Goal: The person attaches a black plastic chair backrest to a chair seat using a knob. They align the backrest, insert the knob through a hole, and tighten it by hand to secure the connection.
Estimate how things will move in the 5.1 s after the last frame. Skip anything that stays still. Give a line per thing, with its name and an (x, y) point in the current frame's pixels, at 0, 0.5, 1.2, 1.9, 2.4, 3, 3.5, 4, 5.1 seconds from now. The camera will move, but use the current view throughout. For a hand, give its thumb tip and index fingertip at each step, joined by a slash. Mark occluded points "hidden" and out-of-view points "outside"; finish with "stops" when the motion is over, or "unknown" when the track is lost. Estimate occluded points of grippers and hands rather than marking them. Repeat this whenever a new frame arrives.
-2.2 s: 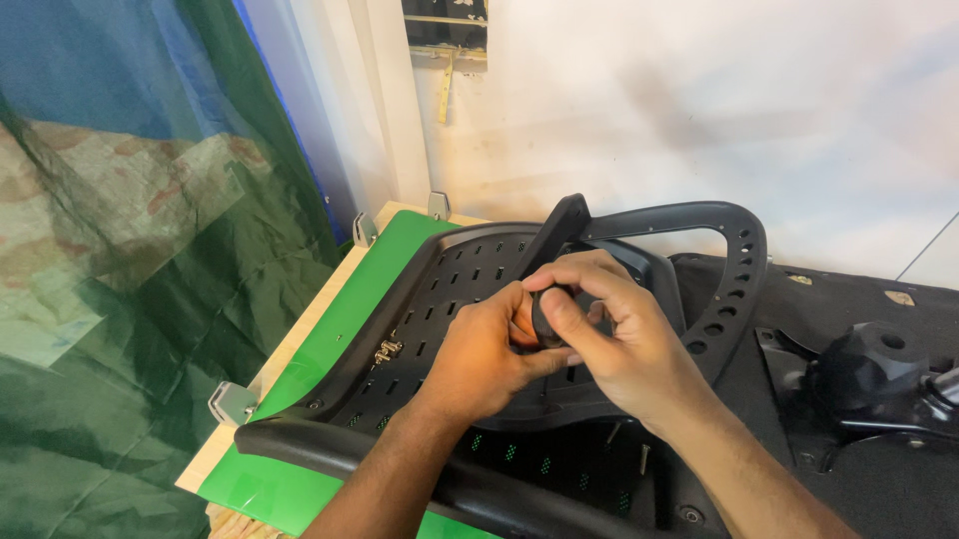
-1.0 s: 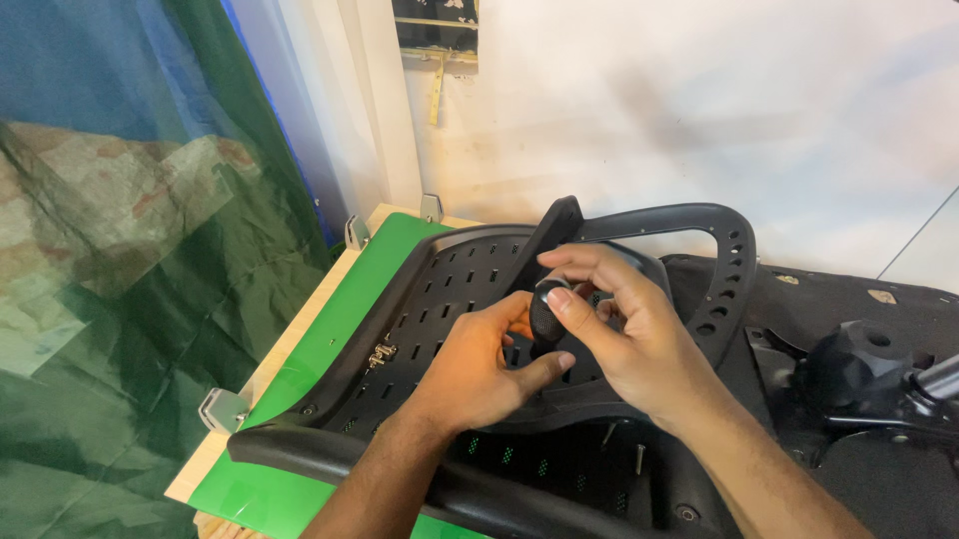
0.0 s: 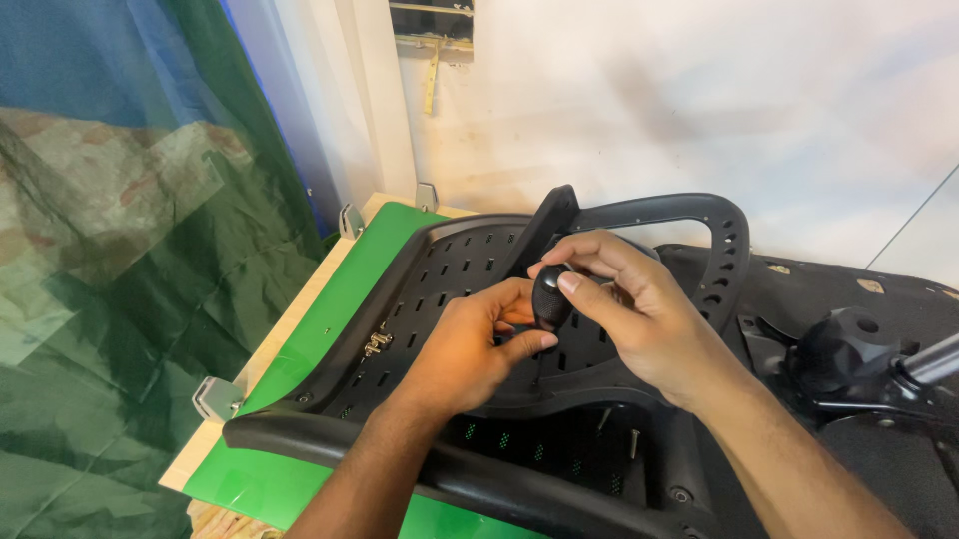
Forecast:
left hand: (555, 340)/(554, 303) (567, 350)/(551, 296) (562, 353)/(551, 310) (562, 359)/(552, 315) (568, 361)/(549, 326) (564, 355)/(545, 332) (561, 352)/(552, 328) (561, 354)/(554, 325) (561, 359)/(545, 319)
right hand: (566, 280)/(544, 262) (557, 288)/(532, 270) (554, 290)/(527, 273) (558, 291)/(536, 269) (555, 301)/(534, 291) (565, 291)/(550, 279) (570, 285)/(556, 276) (566, 284)/(552, 265) (564, 287)/(543, 271)

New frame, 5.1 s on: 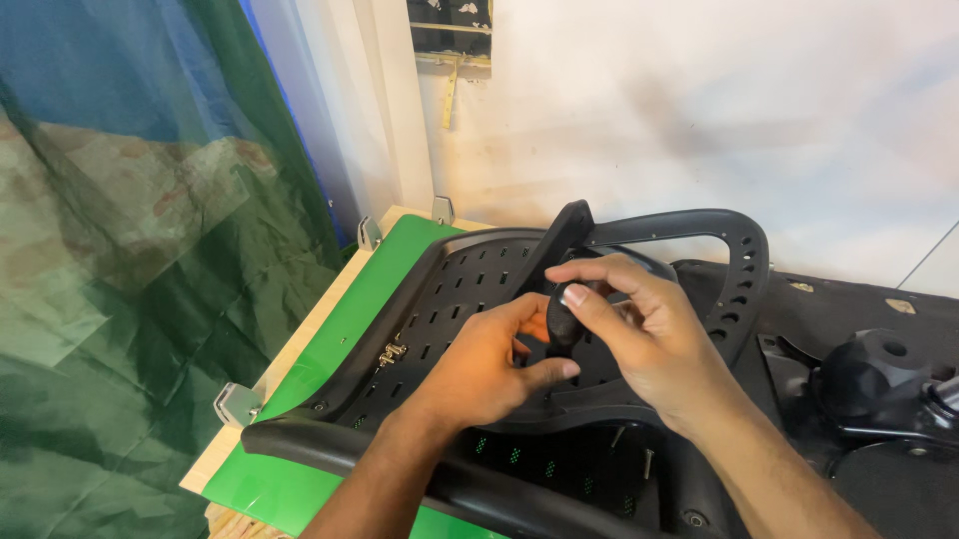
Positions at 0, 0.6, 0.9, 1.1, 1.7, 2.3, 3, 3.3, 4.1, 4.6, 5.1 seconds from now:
black knob-handled screwdriver: (563, 323) (569, 327) (566, 327) (559, 331) (557, 336) (561, 330) (557, 317) (551, 318) (555, 321) (544, 322) (544, 324)
left hand: (572, 371)/(556, 330) (573, 375)/(557, 329) (571, 371)/(545, 346) (575, 379)/(546, 343) (579, 380)/(554, 344) (580, 374)/(553, 337) (564, 361)/(545, 331) (570, 363)/(533, 342) (574, 366)/(537, 341) (568, 364)/(552, 339) (565, 365)/(556, 336)
right hand: (575, 299)/(555, 282) (577, 306)/(560, 286) (575, 306)/(562, 291) (567, 313)/(550, 297) (565, 317)/(547, 300) (571, 312)/(552, 293) (569, 304)/(552, 278) (565, 302)/(554, 285) (556, 301)/(541, 284) (547, 307)/(534, 291) (551, 302)/(536, 294)

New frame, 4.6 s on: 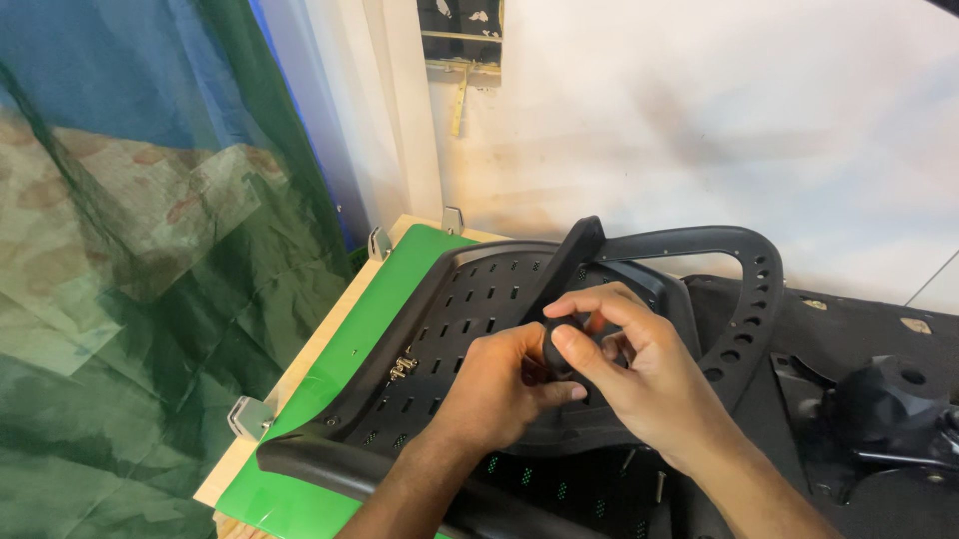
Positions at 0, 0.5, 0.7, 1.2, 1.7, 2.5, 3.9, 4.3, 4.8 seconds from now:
left hand: (583, 394)/(567, 366) (581, 395)/(571, 364) (594, 401)/(574, 365) (584, 392)/(561, 363) (577, 389)/(573, 358) (582, 402)/(559, 370) (601, 409)/(572, 364) (581, 398)/(570, 374) (580, 396)/(581, 365)
right hand: (564, 337)/(551, 319) (568, 331)/(553, 323) (559, 334)/(539, 324) (558, 333)/(546, 320) (567, 330)/(553, 316) (560, 338)/(542, 326) (573, 345)/(558, 322) (583, 337)/(568, 326) (588, 336)/(575, 324)

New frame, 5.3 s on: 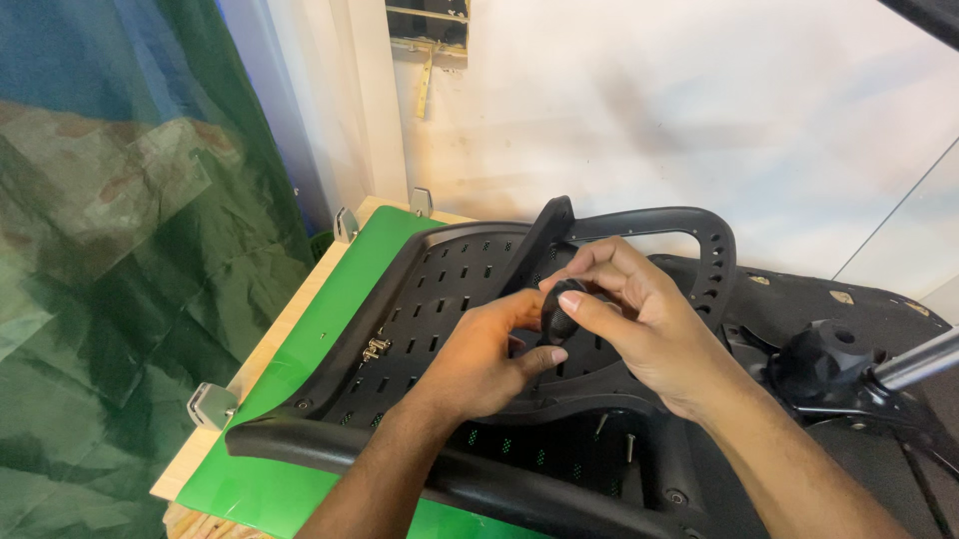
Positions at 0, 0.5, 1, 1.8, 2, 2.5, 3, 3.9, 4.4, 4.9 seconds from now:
left hand: (563, 357)/(559, 319) (576, 363)/(552, 332) (579, 361)/(547, 333) (574, 363)/(545, 327) (569, 353)/(546, 332) (571, 352)/(550, 327) (577, 355)/(544, 319) (572, 356)/(531, 342) (570, 350)/(545, 326) (567, 352)/(550, 324)
right hand: (568, 298)/(562, 280) (567, 299)/(546, 279) (563, 303)/(541, 285) (568, 289)/(552, 271) (569, 291)/(546, 283) (565, 289)/(549, 279) (560, 288)/(546, 275) (553, 291)/(537, 286) (560, 284)/(540, 279) (561, 284)/(548, 277)

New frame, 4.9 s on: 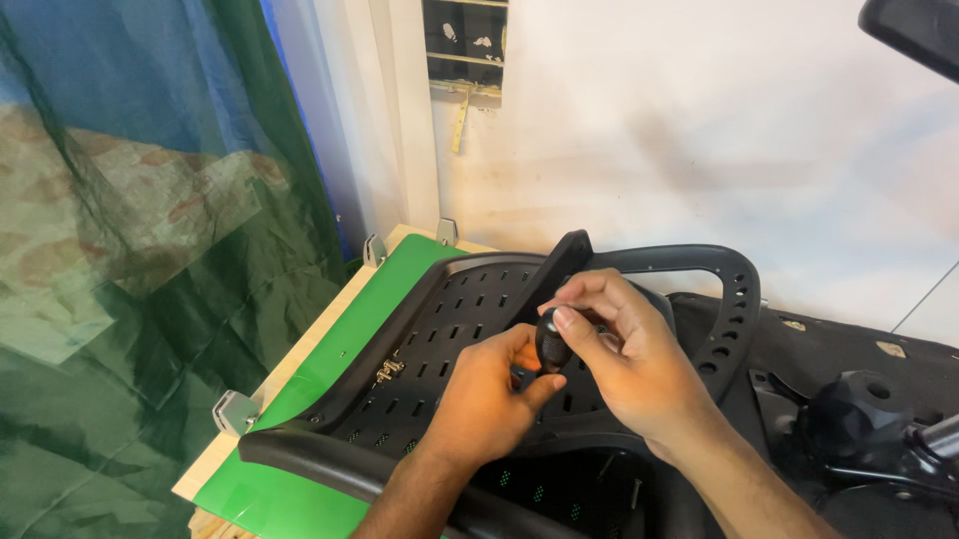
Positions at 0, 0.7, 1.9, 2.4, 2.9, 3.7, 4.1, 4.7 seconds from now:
left hand: (568, 382)/(553, 352) (569, 382)/(525, 365) (575, 390)/(538, 359) (579, 391)/(548, 345) (573, 388)/(531, 357) (562, 382)/(552, 341) (566, 383)/(533, 341) (562, 384)/(545, 341)
right hand: (562, 313)/(551, 306) (555, 320)/(545, 308) (560, 325)/(536, 308) (545, 328)/(524, 326) (540, 333)/(528, 326) (547, 325)/(535, 307) (540, 328)/(520, 320) (542, 327)/(527, 314)

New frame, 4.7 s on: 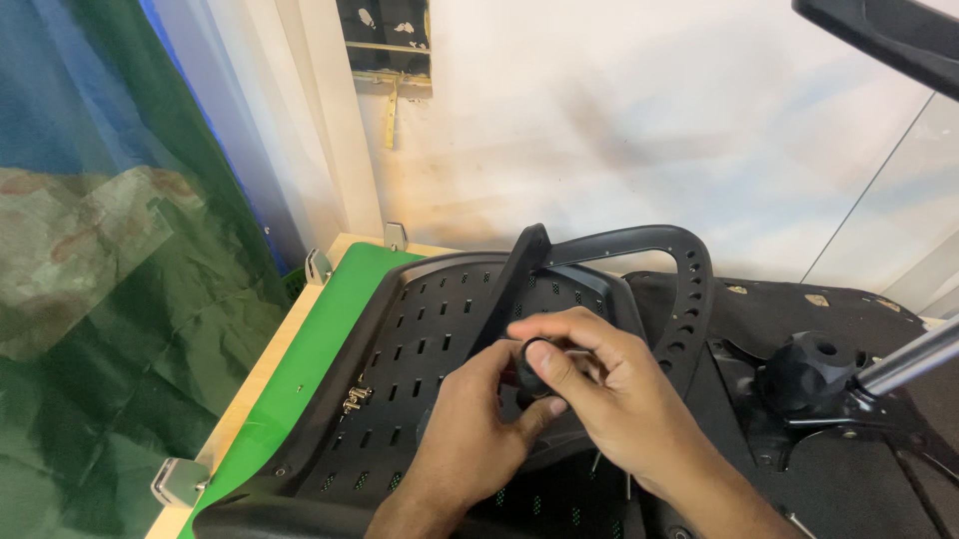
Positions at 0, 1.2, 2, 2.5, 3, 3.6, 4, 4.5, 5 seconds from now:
left hand: (563, 406)/(536, 362) (564, 409)/(550, 360) (559, 414)/(549, 380) (561, 410)/(551, 371) (570, 419)/(549, 364) (574, 423)/(543, 384) (561, 413)/(553, 351) (573, 418)/(554, 357) (574, 414)/(542, 361)
right hand: (536, 351)/(516, 338) (548, 352)/(528, 327) (567, 356)/(537, 347) (565, 352)/(544, 339) (558, 367)/(526, 349) (557, 373)/(533, 356) (566, 359)/(545, 344) (559, 372)/(533, 348) (552, 370)/(530, 353)

